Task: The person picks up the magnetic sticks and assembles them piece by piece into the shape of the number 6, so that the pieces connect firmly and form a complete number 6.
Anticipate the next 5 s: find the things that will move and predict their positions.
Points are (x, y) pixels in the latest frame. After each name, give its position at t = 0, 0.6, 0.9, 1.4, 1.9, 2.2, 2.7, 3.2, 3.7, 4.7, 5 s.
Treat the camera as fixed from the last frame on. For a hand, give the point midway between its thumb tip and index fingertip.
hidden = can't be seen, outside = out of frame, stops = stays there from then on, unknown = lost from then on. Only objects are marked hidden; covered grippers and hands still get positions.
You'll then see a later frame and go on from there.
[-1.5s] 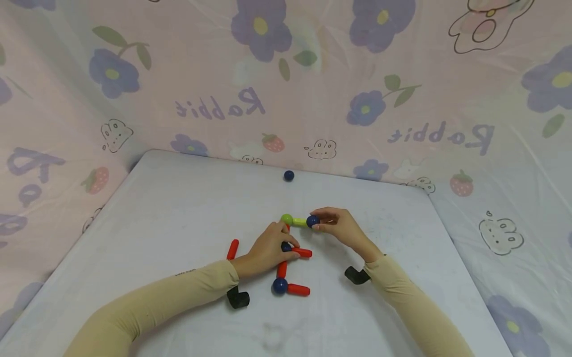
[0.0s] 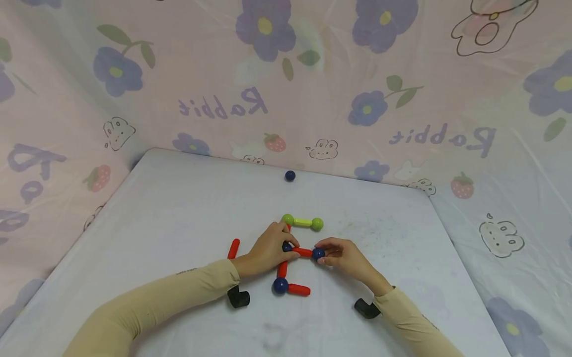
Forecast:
left hand: (301, 255) (300, 255) (297, 267) (292, 288) stops
right hand: (320, 256) (319, 256) (320, 256) (318, 253) (297, 234) (271, 231) (239, 242) (234, 244) (231, 250) (232, 255) (232, 255)

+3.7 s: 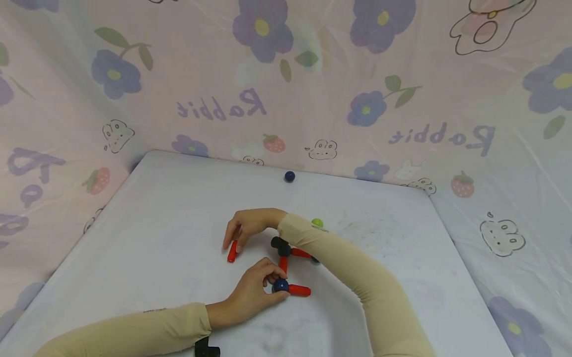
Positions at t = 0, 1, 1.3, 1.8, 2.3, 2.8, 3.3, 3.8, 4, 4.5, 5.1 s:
red magnetic stick: (232, 252) (231, 251) (231, 251) (235, 246) (251, 234) (268, 228) (284, 230) (295, 231) (298, 230) (304, 230) (309, 231)
right hand: (231, 251) (231, 256) (232, 256) (236, 250) (251, 237) (270, 230) (284, 233) (296, 233) (299, 233) (305, 233) (310, 235)

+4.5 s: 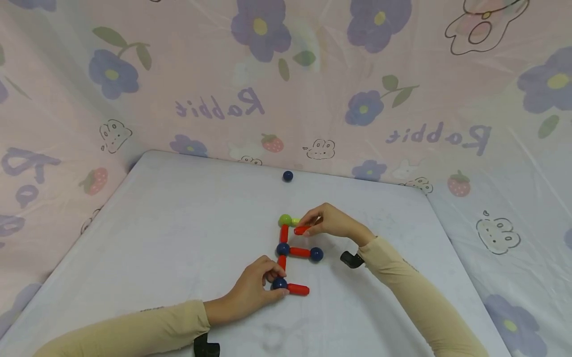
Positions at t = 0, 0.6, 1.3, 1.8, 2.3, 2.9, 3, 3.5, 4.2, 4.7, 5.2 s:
red magnetic stick: (302, 229) (307, 231) (315, 237) (320, 246) (319, 257) (318, 271) stops
left hand: (289, 287) (294, 266) (308, 256) (313, 257) stops
right hand: (303, 232) (308, 234) (315, 237) (321, 246) (322, 256) (320, 270) (320, 272) stops

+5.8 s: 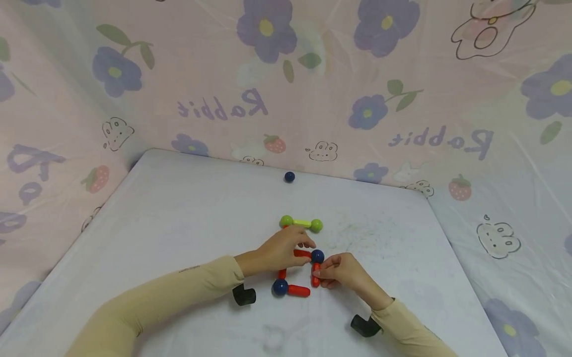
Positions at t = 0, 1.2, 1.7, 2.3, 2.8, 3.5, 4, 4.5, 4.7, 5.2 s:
dark blue magnetic ball: (290, 178) (290, 178) (290, 178) (290, 178) (289, 177) (290, 177) (292, 173) (302, 188) (308, 201) (321, 241)
left hand: (315, 258) (300, 296) stops
right hand: (319, 276) (313, 195) (300, 169) (292, 173) (292, 174) (293, 174) (295, 170) (306, 186) (311, 199) (324, 241)

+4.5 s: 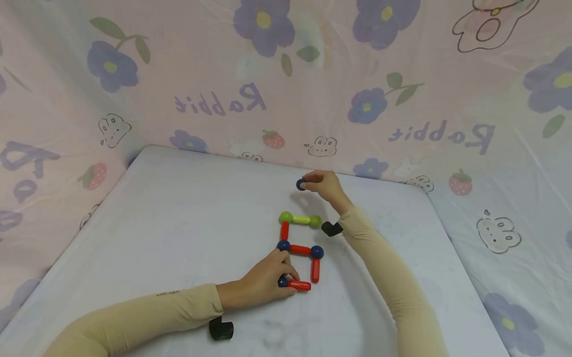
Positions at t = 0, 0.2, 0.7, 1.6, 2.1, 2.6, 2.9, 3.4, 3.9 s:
dark blue magnetic ball: (301, 184) (307, 198) (320, 238) (320, 284) (318, 287) (317, 287) (317, 288) (317, 287) hidden
left hand: (300, 290) (300, 290) (300, 290) (300, 290) (301, 289) (316, 268) (321, 268) (321, 269) unknown
right hand: (305, 182) (310, 195) (324, 237) (323, 284) (322, 287) stops

